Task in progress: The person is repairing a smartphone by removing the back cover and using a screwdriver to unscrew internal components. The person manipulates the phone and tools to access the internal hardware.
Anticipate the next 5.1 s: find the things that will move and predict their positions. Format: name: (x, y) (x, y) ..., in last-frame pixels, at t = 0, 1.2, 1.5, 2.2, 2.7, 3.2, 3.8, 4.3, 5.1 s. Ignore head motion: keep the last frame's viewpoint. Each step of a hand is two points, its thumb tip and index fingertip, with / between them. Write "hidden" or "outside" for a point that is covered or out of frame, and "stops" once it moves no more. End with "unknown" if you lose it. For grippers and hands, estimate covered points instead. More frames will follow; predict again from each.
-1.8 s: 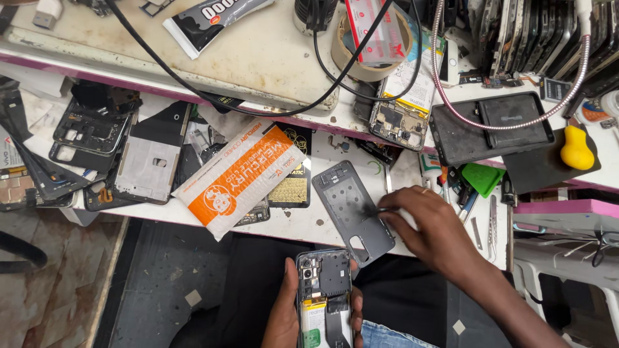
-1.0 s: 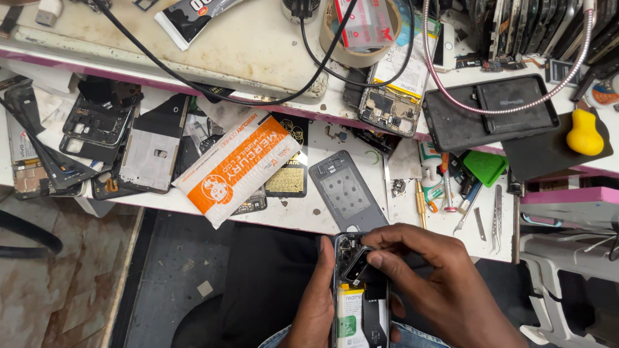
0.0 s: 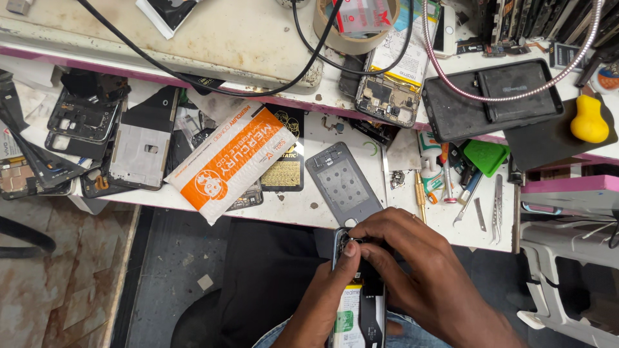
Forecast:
opened smartphone with exposed battery: (359, 294) (364, 303) (370, 304) (372, 295) (370, 302) (381, 311) (376, 310) (360, 308) (329, 284)
small black camera lens cover: (350, 247) (362, 276) (365, 276) (371, 274) (371, 280) (367, 277) (364, 278) (345, 269) (307, 225)
left hand: (345, 242)/(385, 261) (377, 290)/(386, 264) (375, 279)/(393, 266) (380, 296)/(380, 274) (386, 303)/(386, 273) (365, 282)/(387, 277) (350, 253)/(396, 277) (349, 273)/(380, 271) (305, 226)/(350, 233)
right hand: (361, 254)/(357, 234) (372, 268)/(363, 258) (373, 273)/(364, 260) (374, 280)/(370, 261) (384, 279)/(366, 263) (389, 293)/(363, 257) (379, 258)/(363, 255) (430, 240)/(411, 224) (486, 266)/(482, 248)

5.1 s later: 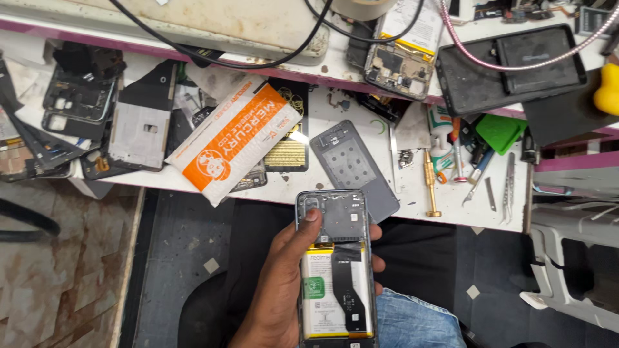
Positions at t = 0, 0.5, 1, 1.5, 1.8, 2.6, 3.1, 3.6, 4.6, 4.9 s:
opened smartphone with exposed battery: (336, 269) (328, 266) (313, 257) (333, 270) (331, 264) (320, 270) (318, 266) (318, 267) (321, 265) (338, 271)
small black camera lens cover: (311, 209) (303, 210) (287, 213) (313, 234) (313, 247) (300, 239) (297, 231) (294, 228) (296, 220) (321, 224)
silver screwdriver with pink cap: (458, 158) (458, 158) (458, 158) (458, 158) (458, 158) (478, 182) (496, 179) (412, 210) (404, 197) (475, 225)
left hand: (310, 210)/(357, 217) (305, 214)/(346, 215) (283, 218)/(332, 211) (310, 239)/(349, 232) (320, 256)/(354, 259) (299, 238)/(338, 235) (292, 232)/(331, 226) (292, 228)/(330, 223) (292, 221)/(334, 219) (327, 227)/(352, 219)
right hand: (499, 250)/(495, 231) (527, 238)/(527, 223) (506, 197)/(505, 194) (504, 200)/(504, 201) (476, 179)/(481, 175) (466, 188)/(474, 171) (522, 186)/(542, 175) (418, 218)/(423, 201) (411, 204)/(431, 198) (471, 222)/(506, 221)

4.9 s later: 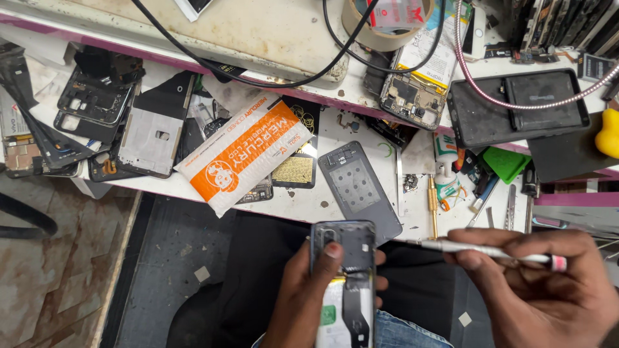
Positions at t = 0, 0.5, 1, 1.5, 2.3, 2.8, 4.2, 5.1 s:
opened smartphone with exposed battery: (342, 288) (380, 308) stops
small black camera lens cover: (328, 240) (374, 267) (376, 268) (376, 269) (375, 269) (375, 269) stops
silver screwdriver with pink cap: (484, 251) (466, 274) (466, 266) (467, 267) (465, 263) (473, 277) (447, 295) (445, 296)
left hand: (335, 243)/(358, 236) (383, 272)/(397, 255) (387, 271)/(396, 251) (387, 270)/(396, 258) (386, 270)/(397, 258) (388, 270)/(394, 254) (367, 256)/(398, 259) (373, 263)/(398, 259)
right hand: (478, 248)/(513, 249) (471, 268)/(505, 259) (465, 261)/(495, 254) (467, 262)/(499, 255) (466, 259)/(495, 249) (464, 269)/(510, 259) (449, 308)/(486, 295) (439, 303)/(477, 285)

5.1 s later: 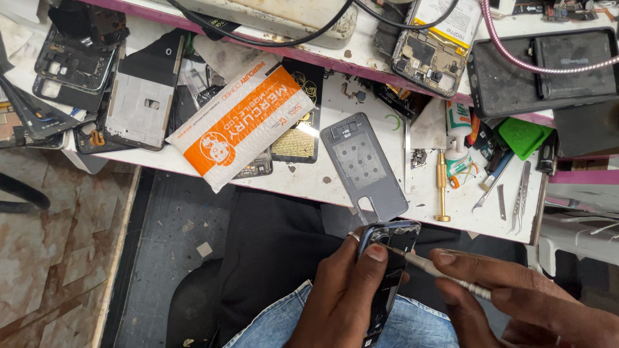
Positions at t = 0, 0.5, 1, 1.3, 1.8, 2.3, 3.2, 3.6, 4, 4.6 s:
opened smartphone with exposed battery: (384, 285) (377, 283) (372, 281) (373, 283) (367, 289) (362, 282) (321, 267) (327, 258) (336, 260) (331, 262)
small black camera lens cover: (380, 245) (373, 249) (367, 252) (369, 252) (363, 265) (359, 260) (312, 236) (307, 216) stops
silver screwdriver with pink cap: (453, 278) (458, 278) (449, 270) (452, 268) (421, 281) (421, 276) (393, 135) (460, 185) (469, 238) (457, 239)
left hand: (377, 243)/(403, 239) (388, 250)/(392, 248) (384, 251)/(387, 248) (384, 255)/(385, 247) (374, 266)/(377, 254) (370, 266)/(373, 256) (323, 239)/(340, 232) (317, 218)/(342, 210) (322, 220)/(352, 212) (321, 222)/(348, 213)
right hand: (446, 285)/(488, 268) (441, 287)/(471, 269) (423, 288)/(446, 241) (422, 284)/(472, 253) (405, 281)/(425, 275) (412, 274)/(433, 271) (388, 131)/(403, 133) (445, 178)/(464, 181) (473, 233)/(501, 223) (455, 236)/(480, 223)

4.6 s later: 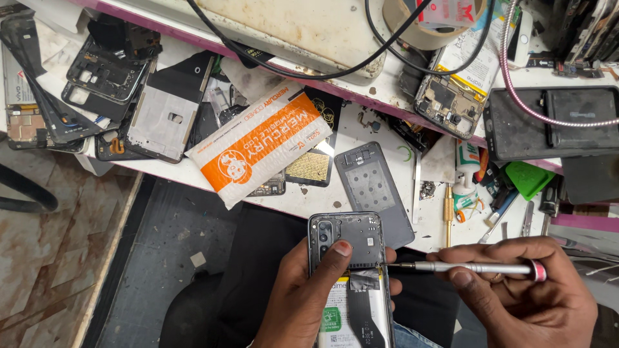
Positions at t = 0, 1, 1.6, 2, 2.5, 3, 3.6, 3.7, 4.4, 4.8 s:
opened smartphone with exposed battery: (349, 282) (340, 283) (341, 285) (343, 286) (340, 285) (339, 284) (338, 282) (337, 279) (324, 270) (315, 270)
small black camera lens cover: (325, 239) (316, 245) (322, 252) (324, 253) (316, 253) (319, 255) (317, 250) (316, 248) (301, 240) (291, 240)
silver screwdriver with pink cap: (469, 268) (460, 302) (434, 308) (442, 310) (424, 309) (427, 302) (422, 294) (424, 289) (418, 266) (412, 161)
left hand: (343, 242)/(366, 234) (365, 266)/(362, 239) (365, 269)/(363, 240) (368, 268)/(365, 241) (365, 267)/(361, 240) (362, 271)/(360, 240) (358, 266)/(358, 240) (357, 267)/(358, 239) (345, 255)/(339, 223) (335, 255)/(328, 222)
right hand: (467, 265)/(492, 254) (505, 303)/(460, 297) (440, 328)/(451, 310) (439, 310)/(450, 310) (415, 329)/(445, 307) (403, 294)/(419, 271) (401, 288)/(425, 274) (401, 282)/(439, 274) (406, 257)/(441, 261) (413, 167)/(415, 163)

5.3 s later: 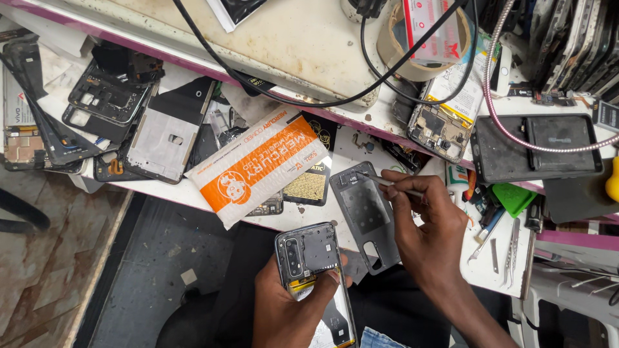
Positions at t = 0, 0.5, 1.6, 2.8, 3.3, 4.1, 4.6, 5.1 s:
opened smartphone with exposed battery: (316, 287) (326, 287) (335, 296) (339, 299) (339, 302) (331, 299) (320, 291) (318, 294)
small black camera lens cover: (293, 257) (301, 255) (313, 268) (325, 271) (326, 273) (318, 274) (303, 264) (301, 266)
silver screwdriver with pink cap: (397, 186) (457, 262) (439, 287) (427, 284) (434, 274) (425, 270) (415, 221) (379, 203)
left hand: (336, 270)/(329, 240) (348, 262)/(345, 248) (357, 270)/(358, 255) (363, 272)/(362, 258) (362, 273)/(362, 262) (355, 279)/(352, 266) (342, 267)/(338, 248) (339, 268)/(336, 249)
right hand: (397, 192)/(398, 188) (454, 260)/(478, 261) (441, 287)/(446, 313) (433, 298)/(434, 289) (408, 280)/(449, 252) (410, 268)/(441, 268) (416, 227)/(427, 224) (372, 210)/(374, 204)

